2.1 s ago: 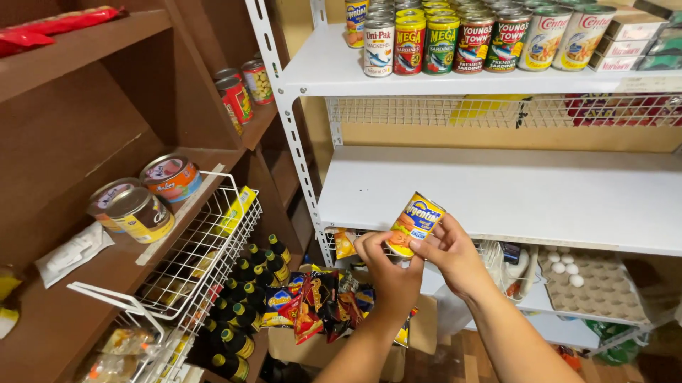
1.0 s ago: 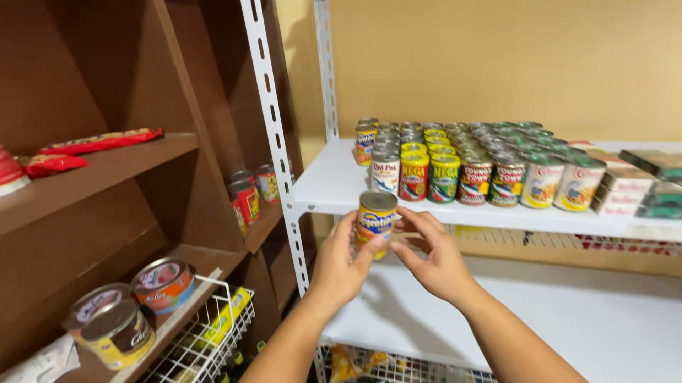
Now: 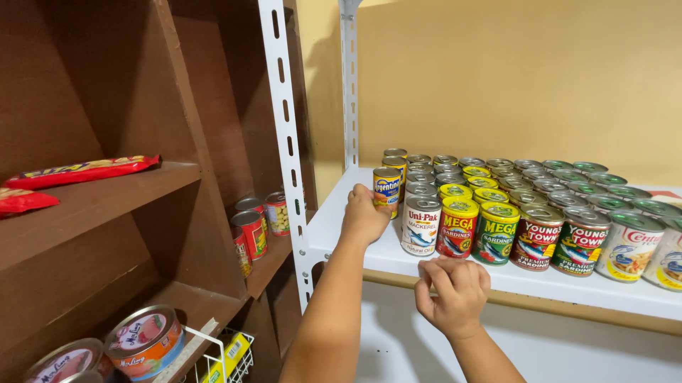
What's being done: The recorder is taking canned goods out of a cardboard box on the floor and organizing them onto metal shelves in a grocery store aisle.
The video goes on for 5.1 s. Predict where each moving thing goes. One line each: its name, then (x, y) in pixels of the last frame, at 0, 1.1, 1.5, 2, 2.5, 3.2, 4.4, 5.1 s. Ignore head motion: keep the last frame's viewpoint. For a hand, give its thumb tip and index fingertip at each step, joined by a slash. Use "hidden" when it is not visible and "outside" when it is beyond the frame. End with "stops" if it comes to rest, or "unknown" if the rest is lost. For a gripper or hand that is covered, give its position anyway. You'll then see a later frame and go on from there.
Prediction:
yellow Argentina meat loaf can: (386, 191) (389, 190) (390, 190) (390, 187) (390, 190) (390, 192) (410, 221) hidden
left hand: (392, 206)/(370, 196) (386, 204)/(378, 200) (391, 205)/(382, 201) (389, 205)/(380, 199) (387, 204)/(379, 192) (381, 207)/(382, 195) (459, 368)/(448, 346) outside
right hand: (426, 273)/(425, 265) (426, 273)/(423, 264) (427, 271)/(423, 263) (427, 274)/(424, 266) (427, 274)/(424, 265) (428, 276)/(425, 267) outside/(534, 357) outside

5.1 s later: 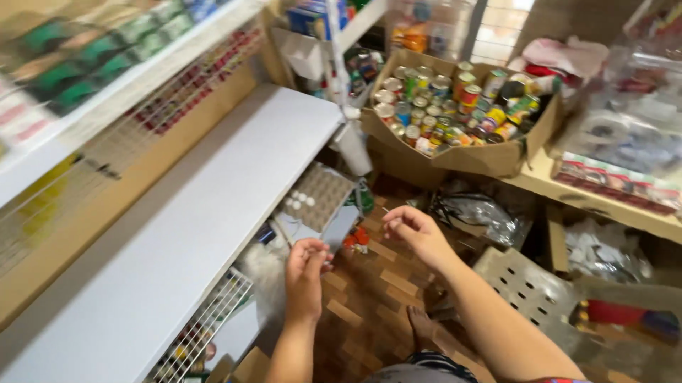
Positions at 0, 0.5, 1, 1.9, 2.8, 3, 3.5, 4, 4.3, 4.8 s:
yellow Argentina meat loaf can: (464, 84) (464, 84) (464, 84) (464, 84) (464, 84) (464, 84) (465, 83) (440, 82) (463, 85) (495, 87)
left hand: (321, 249)/(320, 244) (436, 177)/(436, 170) (461, 167)/(456, 138) (453, 171)/(454, 152) (445, 125)/(445, 123) (450, 95)/(452, 85) (451, 84)/(468, 72) (439, 75)/(437, 60) (452, 60)/(457, 59) (477, 71)/(482, 74)
right hand: (392, 222)/(385, 220) (482, 163)/(477, 160) (495, 156)/(498, 131) (490, 156)/(489, 141) (480, 147)/(483, 145) (482, 140)/(484, 147) (479, 140)/(483, 142) (480, 141)/(484, 142) (477, 94)/(470, 98) (481, 82)/(507, 71)

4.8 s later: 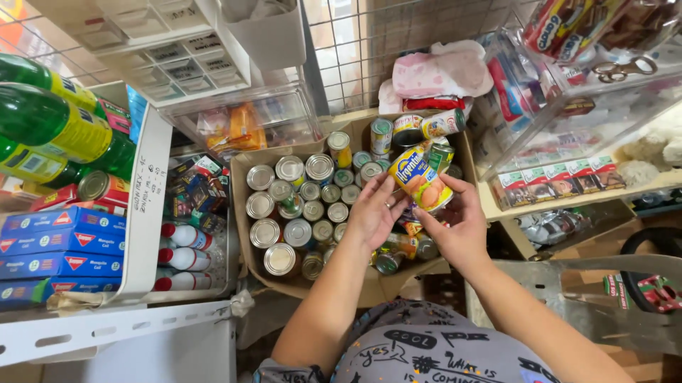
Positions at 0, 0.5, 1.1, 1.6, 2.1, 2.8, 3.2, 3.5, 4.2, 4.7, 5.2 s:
yellow Argentina meat loaf can: (421, 181) (433, 187) (455, 238) (475, 354) outside outside hidden hidden hidden hidden hidden
left hand: (387, 179)/(392, 171) (411, 193)/(416, 177) (478, 277)/(451, 237) outside/(482, 380) outside unknown
right hand: (417, 213)/(439, 177) (461, 215)/(456, 195) (524, 284)/(475, 268) (549, 381)/outside outside outside unknown

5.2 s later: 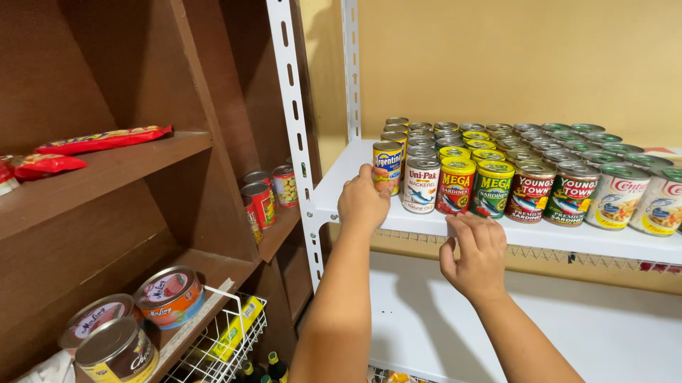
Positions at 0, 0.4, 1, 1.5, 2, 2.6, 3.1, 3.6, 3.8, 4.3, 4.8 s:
left hand: (389, 190)/(372, 170) (390, 190)/(376, 171) (387, 189)/(373, 178) (388, 186)/(377, 181) (387, 190)/(376, 180) (388, 190)/(375, 181) (379, 186)/(364, 173) (572, 322)/(558, 297) outside outside outside
right hand: (453, 239)/(450, 217) (455, 239)/(452, 216) (455, 239)/(451, 216) (455, 240)/(451, 217) (455, 241)/(451, 217) (456, 241)/(451, 217) (457, 266)/(455, 229) outside outside unknown

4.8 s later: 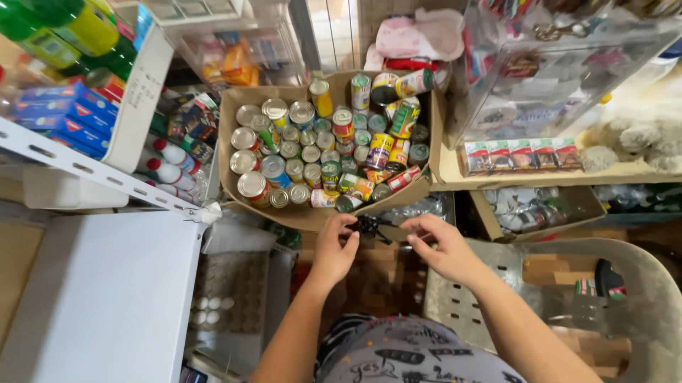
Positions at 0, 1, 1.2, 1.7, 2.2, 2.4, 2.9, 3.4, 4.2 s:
purple and yellow can: (378, 152) (377, 156) (385, 150) (379, 153) (381, 152) (382, 148) (389, 150) (353, 151) (353, 151)
green Mega sardines can: (330, 174) (334, 177) (336, 183) (308, 171) (303, 175) (322, 192) (345, 205) hidden hidden
left hand: (354, 236)/(350, 222) (329, 184)/(329, 156) (326, 187)/(331, 161) (301, 168)/(293, 146) (296, 167)/(285, 145) (316, 184)/(310, 161) (334, 194)/(336, 164) (339, 197)/(347, 174) (330, 186)/(329, 167)
right hand: (409, 241)/(404, 229) (370, 171)/(378, 133) (374, 164)/(388, 129) (369, 167)/(380, 136) (370, 164)/(379, 138) (371, 162)/(382, 137) (379, 160)/(396, 146) (407, 151)/(410, 136) (417, 156)/(409, 150)

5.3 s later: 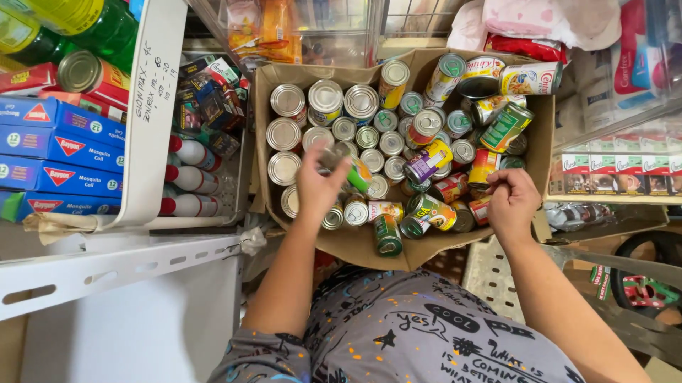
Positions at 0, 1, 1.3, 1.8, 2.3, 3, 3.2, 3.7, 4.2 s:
yellow Argentina meat loaf can: (344, 130) (347, 129) (341, 114) (415, 144) (469, 242) outside outside outside outside
green and orange can: (347, 169) (402, 196) (402, 196) (402, 196) (402, 196) (402, 196) (402, 196) hidden hidden
left hand: (347, 161)/(330, 144) (361, 135)/(336, 114) (348, 113)/(315, 80) (381, 127)/(370, 90) (437, 238)/(431, 162) outside outside outside outside
right hand: (506, 182)/(492, 179) (501, 183)/(490, 179) (499, 183)/(489, 180) (481, 186)/(473, 175) (508, 259)/(471, 230) outside outside outside outside

